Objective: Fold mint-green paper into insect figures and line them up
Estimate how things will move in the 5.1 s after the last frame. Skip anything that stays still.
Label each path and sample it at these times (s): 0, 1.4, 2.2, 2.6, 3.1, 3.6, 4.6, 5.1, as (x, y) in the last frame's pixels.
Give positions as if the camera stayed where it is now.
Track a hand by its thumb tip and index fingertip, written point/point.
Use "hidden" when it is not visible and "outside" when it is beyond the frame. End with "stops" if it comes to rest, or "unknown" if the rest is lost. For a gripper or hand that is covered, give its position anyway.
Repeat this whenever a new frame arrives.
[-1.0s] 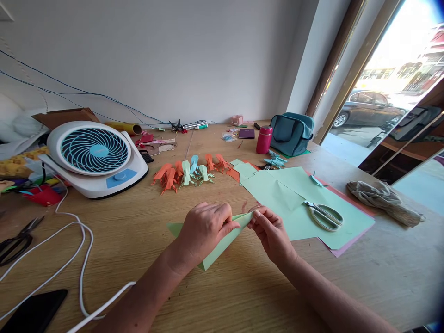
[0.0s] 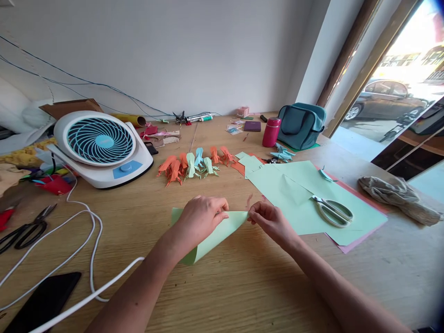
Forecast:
folded mint-green paper sheet: (212, 236) (205, 240) (202, 242) (202, 242) (202, 243) (202, 240) (192, 242) (197, 241)
left hand: (226, 214)/(226, 214) (242, 257)/(247, 239) (252, 281)/(243, 239) (252, 281)/(243, 238) (252, 282)/(243, 239) (252, 281)/(243, 240) (243, 275)/(233, 242) (222, 294)/(217, 253)
right hand: (248, 213)/(250, 220) (253, 241)/(246, 241) (255, 242)/(240, 234) (255, 244)/(240, 234) (256, 242)/(245, 235) (249, 241)/(233, 222) (219, 237)/(204, 228) (219, 237)/(204, 230)

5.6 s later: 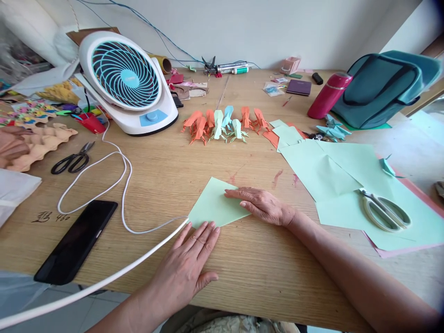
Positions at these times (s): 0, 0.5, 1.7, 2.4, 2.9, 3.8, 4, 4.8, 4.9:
folded mint-green paper sheet: (217, 205) (217, 206) (216, 200) (230, 200) stops
left hand: (221, 278)/(222, 232) (204, 241)/(217, 217) (223, 213)/(231, 214) (231, 206)/(236, 203) (234, 205)/(239, 201) (236, 205)/(241, 201) stops
right hand: (242, 205)/(225, 194) (241, 206)/(225, 195) (245, 202)/(226, 191) (264, 187)/(252, 178) unknown

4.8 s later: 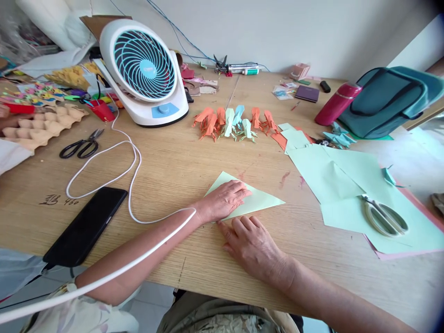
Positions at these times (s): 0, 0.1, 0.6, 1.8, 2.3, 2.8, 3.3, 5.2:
left hand: (243, 202)/(252, 195) (244, 202)/(252, 195) (244, 202)/(252, 196) (243, 202)/(252, 195) (244, 202)/(254, 196) (245, 203)/(254, 196) (245, 203)/(255, 196) (251, 208)/(251, 187)
right hand: (223, 247)/(220, 226) (222, 247)/(220, 225) (232, 239)/(228, 220) (236, 237)/(232, 220) (245, 233)/(239, 217) (253, 229)/(247, 215) (265, 226)/(259, 212) unknown

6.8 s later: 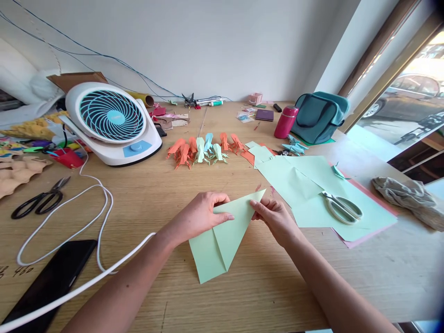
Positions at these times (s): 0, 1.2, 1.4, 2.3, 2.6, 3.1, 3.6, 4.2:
folded mint-green paper sheet: (222, 231) (229, 220) (228, 209) (231, 200) (230, 185) (234, 201) (229, 216) (230, 205)
left hand: (234, 216)/(229, 217) (226, 209)/(216, 212) (224, 200)/(216, 204) (223, 192)/(219, 194) (223, 187)/(222, 185) (223, 183)/(220, 183) (203, 169)/(199, 176) (198, 165)/(196, 164)
right hand: (251, 201)/(252, 215) (274, 187)/(269, 196) (251, 202)/(251, 214) (251, 202)/(251, 189) (252, 201)/(251, 189) (255, 199)/(255, 208) (249, 205)/(252, 215) (254, 201)/(254, 207)

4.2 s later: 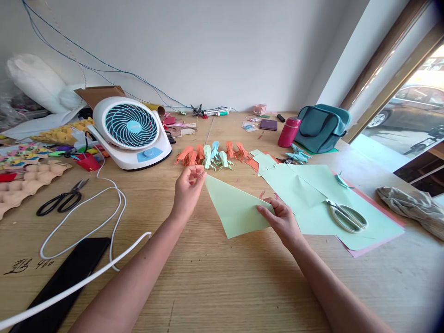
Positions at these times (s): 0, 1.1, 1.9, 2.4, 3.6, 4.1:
folded mint-green paper sheet: (236, 209) (245, 206) (234, 243) (237, 248) (239, 230) (239, 230)
left hand: (207, 171)/(205, 170) (231, 189)/(231, 193) (216, 244)/(229, 232) (203, 266)/(225, 251) (227, 236)/(216, 240) (225, 234)/(218, 238)
right hand: (258, 206)/(259, 212) (260, 209)/(260, 204) (268, 256)/(260, 260) (269, 266)/(250, 257) (255, 235)/(251, 231) (259, 243)/(249, 242)

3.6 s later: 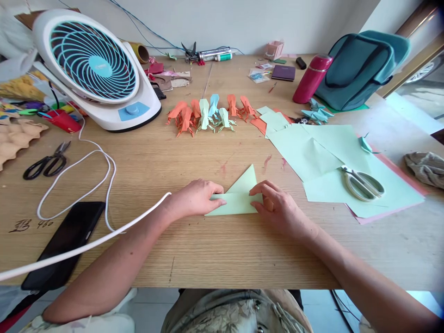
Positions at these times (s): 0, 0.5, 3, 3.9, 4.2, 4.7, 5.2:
left hand: (224, 203)/(213, 206) (223, 200)/(215, 204) (236, 213)/(240, 212) (237, 214)/(239, 212) (238, 215)/(239, 212) (238, 214)/(240, 210) (233, 208)/(236, 206)
right hand: (256, 202)/(252, 198) (259, 209)/(249, 209) unknown

